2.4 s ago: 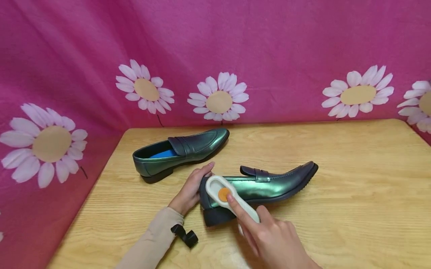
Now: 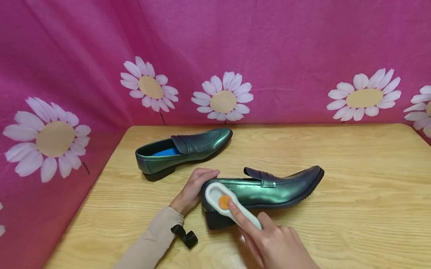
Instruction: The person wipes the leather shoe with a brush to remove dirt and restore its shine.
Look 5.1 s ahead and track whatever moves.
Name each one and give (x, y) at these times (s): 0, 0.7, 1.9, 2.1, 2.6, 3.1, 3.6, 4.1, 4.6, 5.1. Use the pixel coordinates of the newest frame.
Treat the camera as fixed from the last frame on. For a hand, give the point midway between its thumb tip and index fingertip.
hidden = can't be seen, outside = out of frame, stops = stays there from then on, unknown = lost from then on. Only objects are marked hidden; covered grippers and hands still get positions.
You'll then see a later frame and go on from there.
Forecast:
white shoe brush with orange button: (230, 205) (229, 205) (242, 193) (241, 198) (219, 221) (222, 216) (227, 209) (225, 214) (230, 210) (247, 199)
right hand: (238, 213) (235, 216) (246, 205) (245, 206) (232, 222) (232, 220) (233, 220) (232, 223) (239, 217) (253, 207)

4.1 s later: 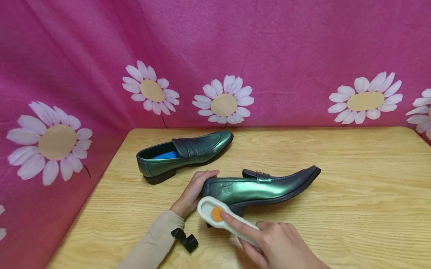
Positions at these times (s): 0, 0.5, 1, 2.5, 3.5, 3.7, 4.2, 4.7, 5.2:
white shoe brush with orange button: (225, 217) (230, 213) (247, 202) (262, 190) (270, 181) (271, 179) (284, 171) (281, 176) (264, 189)
right hand: (232, 227) (239, 220) (253, 210) (267, 200) (275, 189) (277, 187) (285, 180) (284, 184) (269, 196)

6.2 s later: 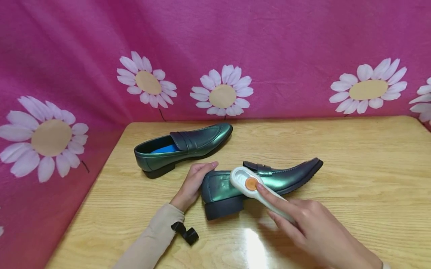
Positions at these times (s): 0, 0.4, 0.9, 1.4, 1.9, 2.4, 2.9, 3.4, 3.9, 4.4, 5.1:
shiny green leather loafer: (263, 181) (257, 188) (261, 182) (258, 185) (258, 182) (257, 185) (259, 185) (258, 191) stops
white shoe brush with orange button: (259, 191) (264, 180) (263, 188) (276, 180) (272, 191) (276, 186) (277, 189) (275, 199) (282, 209) (293, 201) (302, 198)
right hand: (264, 198) (268, 189) (269, 196) (276, 192) (280, 194) (281, 196) (279, 200) (282, 208) (291, 213) (297, 209) (302, 208)

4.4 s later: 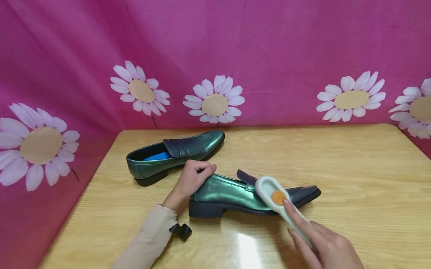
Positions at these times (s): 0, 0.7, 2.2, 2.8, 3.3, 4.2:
white shoe brush with orange button: (284, 205) (292, 202) (287, 215) (285, 218) (286, 217) (289, 214)
right hand: (287, 213) (292, 212) (296, 221) (295, 222) unknown

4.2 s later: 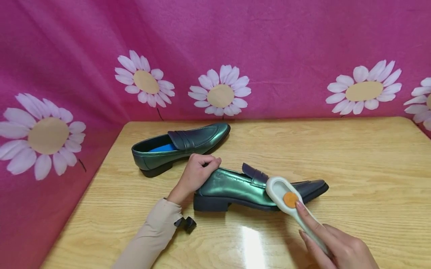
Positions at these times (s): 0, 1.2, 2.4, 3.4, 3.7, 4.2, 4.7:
shiny green leather loafer: (255, 191) (253, 186) (254, 189) (252, 190) (247, 190) (245, 187) (245, 186)
white shoe brush with orange button: (295, 208) (305, 202) (309, 200) (324, 196) (291, 217) (306, 206) (330, 193)
left hand: (218, 165) (217, 164) (216, 165) (211, 164) (208, 162) stops
right hand: (301, 214) (311, 208) (315, 207) (321, 203) (302, 220) (312, 211) (330, 198)

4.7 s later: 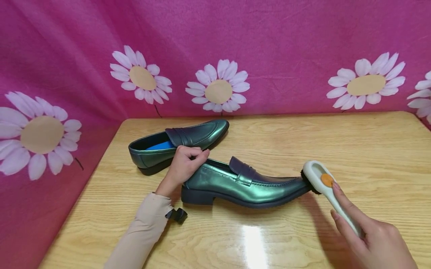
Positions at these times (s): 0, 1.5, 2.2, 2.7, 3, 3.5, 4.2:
white shoe brush with orange button: (329, 191) (316, 198) (327, 193) (332, 191) (324, 194) (334, 193) (335, 192)
right hand: (330, 196) (319, 204) (329, 196) (333, 195) (328, 198) (334, 195) (335, 196)

